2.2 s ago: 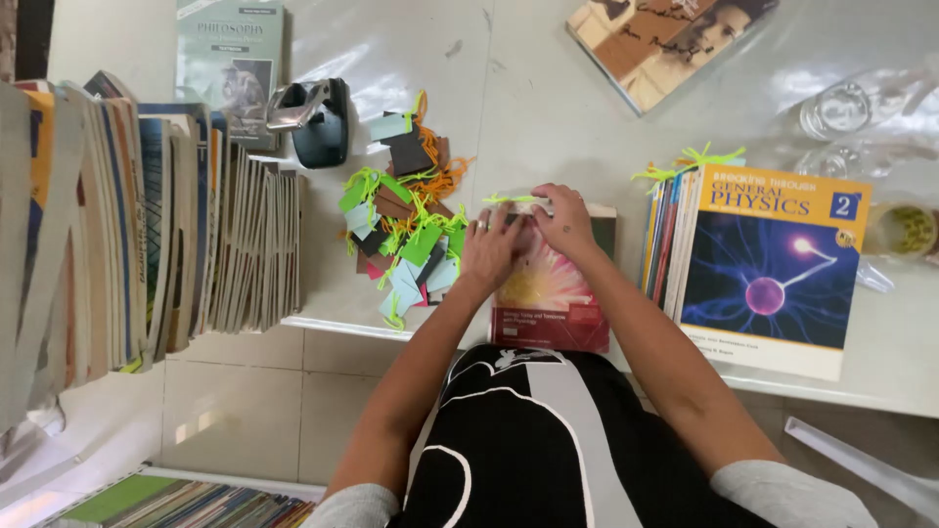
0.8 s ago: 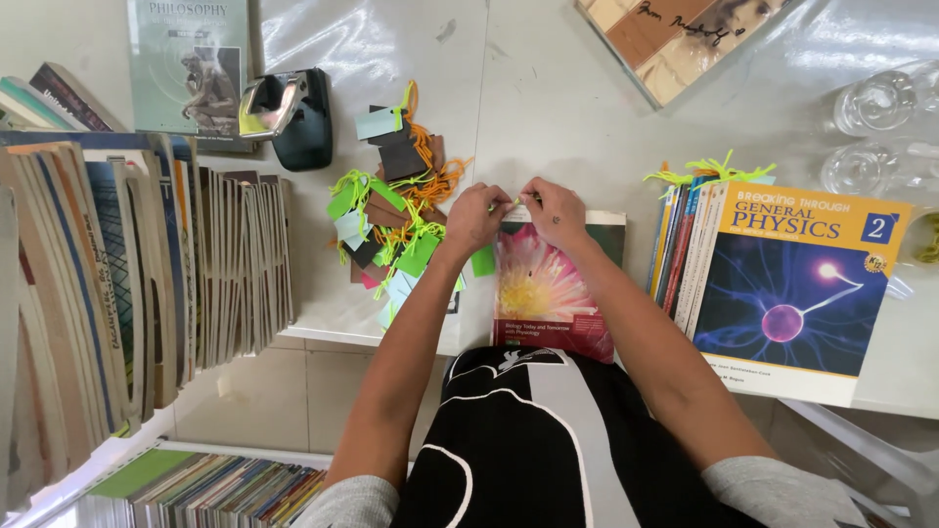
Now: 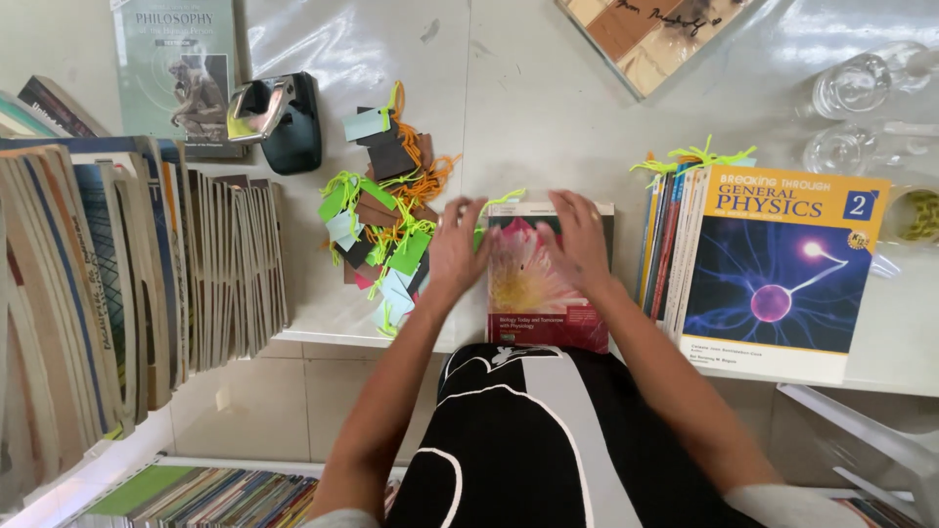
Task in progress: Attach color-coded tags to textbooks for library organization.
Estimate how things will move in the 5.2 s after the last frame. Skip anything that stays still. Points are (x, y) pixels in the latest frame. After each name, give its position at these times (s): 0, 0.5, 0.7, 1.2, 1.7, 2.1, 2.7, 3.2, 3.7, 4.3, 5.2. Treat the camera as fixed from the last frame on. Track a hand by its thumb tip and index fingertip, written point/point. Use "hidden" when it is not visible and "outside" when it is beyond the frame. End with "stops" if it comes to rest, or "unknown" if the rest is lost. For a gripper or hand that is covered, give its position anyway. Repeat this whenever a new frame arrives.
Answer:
biology textbook with pink flower cover: (550, 279) (535, 271) (541, 274) (574, 297) (792, 316) (788, 294) (790, 285) (793, 286) (790, 264) stops
green paper tag with neon yarn: (409, 252) (409, 252) (409, 252) (409, 252) (409, 252) (409, 252) (409, 252) (409, 252) (409, 252) (409, 252) (431, 331)
tag with neon yarn tassel: (503, 198) (487, 192) (491, 192) (525, 173) (747, 157) (746, 175) (752, 169) (734, 162) (734, 162) hidden hidden
left hand: (496, 232)/(483, 200) (505, 300)/(466, 272) (500, 297)/(481, 281) (524, 340)/(503, 305) (720, 402)/(691, 339) (722, 338)/(697, 289) (754, 365)/(701, 275) (724, 342)/(696, 276) (594, 323)/(595, 311) (432, 324)/(426, 312) (412, 319)/(410, 307)
right hand: (540, 226)/(553, 193) (576, 288)/(598, 271) (579, 291)/(588, 275) (616, 320)/(625, 277) (846, 372)/(897, 303) (858, 332)/(916, 284) outside/(904, 282) (904, 324)/outside (609, 326)/(608, 320) (433, 277)/(434, 248) (435, 314)/(444, 309)

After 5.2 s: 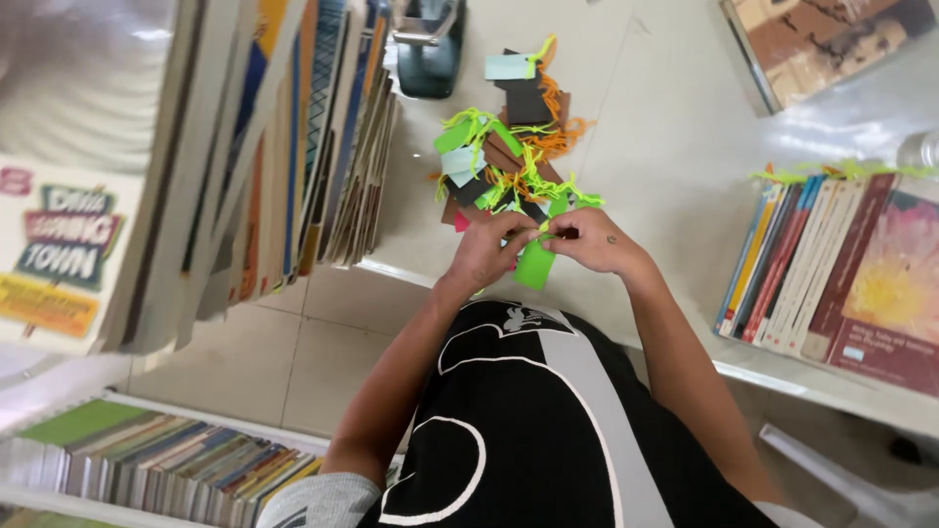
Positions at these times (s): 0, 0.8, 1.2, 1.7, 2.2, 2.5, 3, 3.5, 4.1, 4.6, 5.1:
Precalculus textbook: (73, 154) (73, 154) (73, 154) (73, 154) (73, 154) (73, 154) (73, 154) (63, 119) (243, 99) (309, 115) (645, 213)
green paper tag with neon yarn: (536, 263) (519, 262) (519, 265) (520, 268) (510, 243) (498, 230) (410, 110) (350, 118) outside outside (873, 152)
left hand: (534, 237)/(532, 226) (522, 232)/(521, 235) (520, 228)/(515, 236) (517, 224)/(507, 239) (488, 213)/(489, 229) (456, 219)/(453, 199) (247, 472)/(155, 433) outside (192, 350)/(148, 347) (230, 386)/(88, 329) (582, 360)/(492, 208)
right hand: (545, 245)/(552, 244) (530, 237)/(529, 228) (535, 241)/(538, 235) (535, 243)/(539, 239) (532, 261)/(533, 245) (524, 277)/(506, 237) (399, 384)/(435, 118) (340, 385)/(367, 111) (444, 173)/outside (545, 216)/outside (770, 306)/(854, 170)

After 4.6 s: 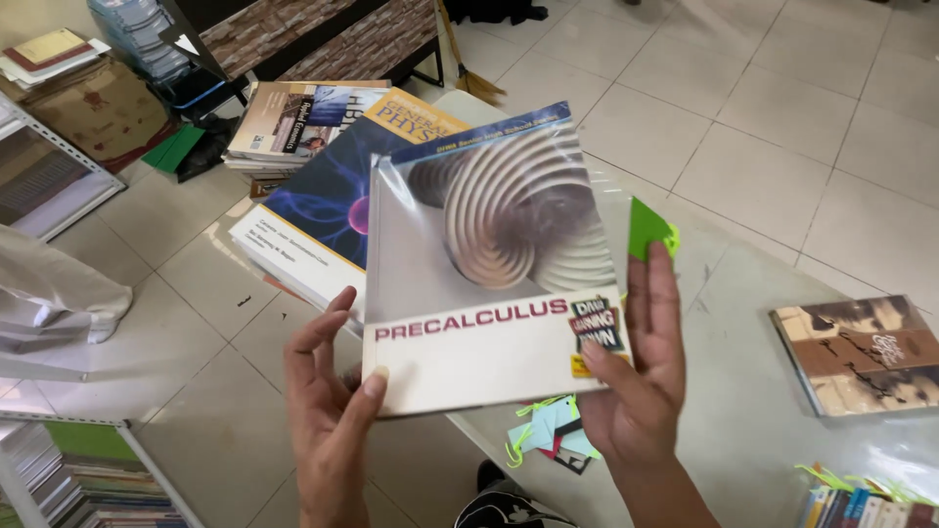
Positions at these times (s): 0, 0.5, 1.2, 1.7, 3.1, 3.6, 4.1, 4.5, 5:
Precalculus textbook: (491, 264) (664, 419) (630, 482) (628, 485) (617, 471) (615, 472) (610, 474) (597, 473) (602, 472)
green paper tag with neon yarn: (651, 232) (845, 432) outside outside (629, 447) (631, 437) (618, 425) (615, 423) (623, 417)
left hand: (378, 377)/(339, 314) (590, 494)/(555, 363) (585, 511)/(612, 461) outside (519, 478)/(507, 480) (519, 479)/(502, 460) (601, 465)/(616, 441) (583, 464)/(608, 436) (607, 435)/(621, 405)
right hand: (592, 353)/(654, 247) outside/(840, 447) outside outside (580, 487)/(612, 457) (608, 450)/(632, 424) (613, 452)/(625, 420) (636, 442)/(636, 408) (610, 460)/(622, 428)

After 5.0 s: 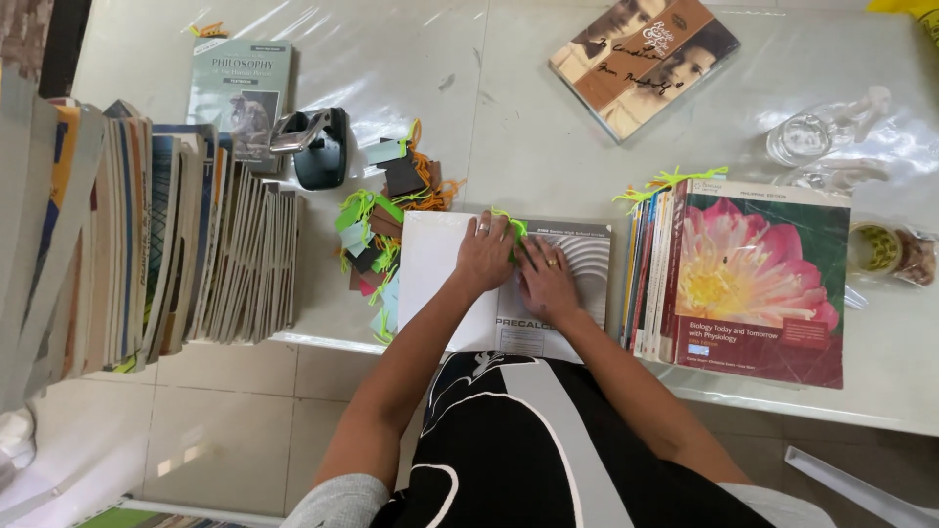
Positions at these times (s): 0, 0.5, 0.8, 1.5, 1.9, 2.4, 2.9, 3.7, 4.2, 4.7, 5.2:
Precalculus textbook: (525, 289) (524, 293) (523, 292) (522, 291) (527, 290) (553, 286) (558, 285) (557, 289) (559, 289) (560, 282) (555, 297)
green paper tag with neon yarn: (516, 235) (518, 237) (517, 238) (513, 238) (515, 236) (507, 207) (512, 211) (506, 218) (507, 218) (517, 214) (520, 222)
left hand: (511, 258)/(510, 225) (500, 264)/(497, 219) (444, 294)/(407, 263) (429, 311)/(393, 291) (441, 312)/(429, 285) (527, 348)/(531, 311) (521, 336)/(532, 305) (523, 343)/(532, 309) (524, 343)/(532, 308) (520, 317)/(496, 283) (521, 314)/(503, 294)
right hand: (521, 278)/(518, 245) (512, 284)/(516, 247) (511, 283)/(515, 247) (524, 246)/(522, 209) (529, 230)/(520, 215) (600, 174)/(594, 158) (525, 220)/(531, 208) (524, 215)/(514, 206) (520, 216)/(516, 208) (575, 319)/(623, 293) (577, 323)/(615, 301)

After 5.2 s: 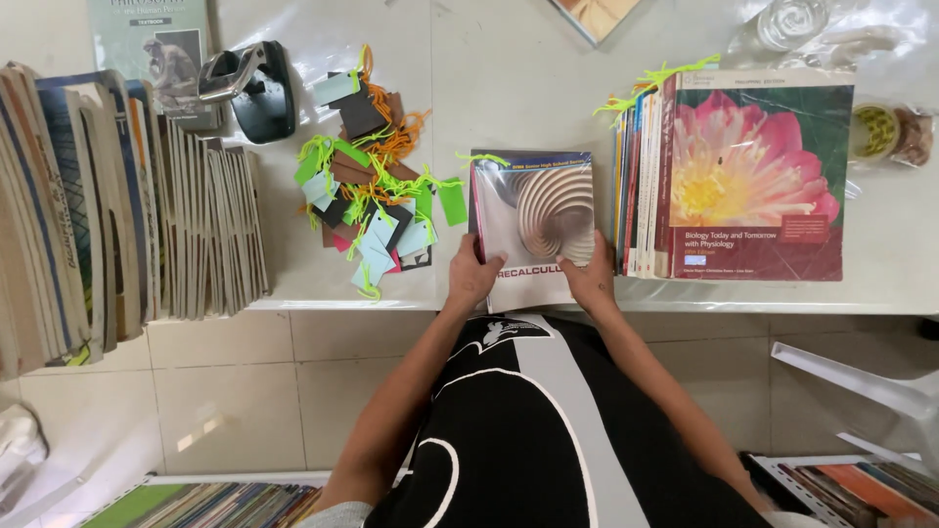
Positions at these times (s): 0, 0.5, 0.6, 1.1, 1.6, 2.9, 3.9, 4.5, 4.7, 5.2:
Precalculus textbook: (536, 235) (529, 241) (527, 235) (586, 188) (733, 179) (733, 171) (756, 169) stops
green paper tag with neon yarn: (489, 160) (488, 157) (483, 153) (532, 62) (706, 56) (699, 60) (697, 68) stops
green paper tag with neon yarn: (453, 202) (453, 202) (453, 202) (453, 202) (453, 202) (453, 202) (442, 209) (485, 252) (500, 255) (508, 254)
left hand: (502, 257)/(481, 240) (492, 264)/(484, 240) (494, 265)/(485, 239) (542, 250)/(533, 202) (703, 235)/(671, 157) (651, 232)/(620, 182) (474, 313)/(460, 281) (487, 242)/(485, 233) (505, 243)/(502, 237) (511, 236)/(510, 230)
right hand: (561, 258)/(597, 230) (562, 261)/(584, 240) (564, 259)/(577, 239) (641, 239)/(651, 199) (823, 215)/(839, 181) (786, 223)/(819, 193) (435, 195)/(434, 185) (497, 212)/(495, 210) (518, 208)/(516, 204) (525, 217)/(520, 214)

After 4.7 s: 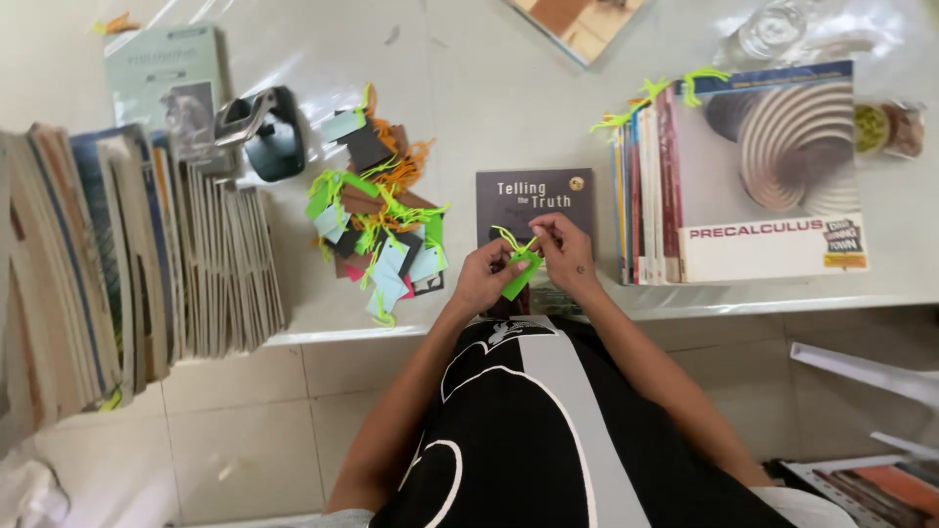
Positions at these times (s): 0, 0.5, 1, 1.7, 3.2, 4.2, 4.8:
Telling the Truth book: (536, 238) (536, 238) (536, 238) (536, 238) (537, 230) (536, 230) (502, 228)
green paper tag with neon yarn: (521, 276) (529, 275) (516, 278) (510, 285) (561, 273) (615, 215) (515, 169)
left hand: (525, 265)/(522, 259) (531, 257)/(530, 251) (522, 249)/(515, 259) (510, 253)/(501, 272) (542, 297)/(530, 272) (478, 296)/(479, 287) (447, 305)/(451, 313)
right hand: (536, 229)/(534, 225) (544, 238)/(539, 235) (527, 268)/(529, 257) (517, 277)/(524, 275) (578, 303)/(572, 276) (642, 257)/(633, 225) (517, 174)/(523, 167)

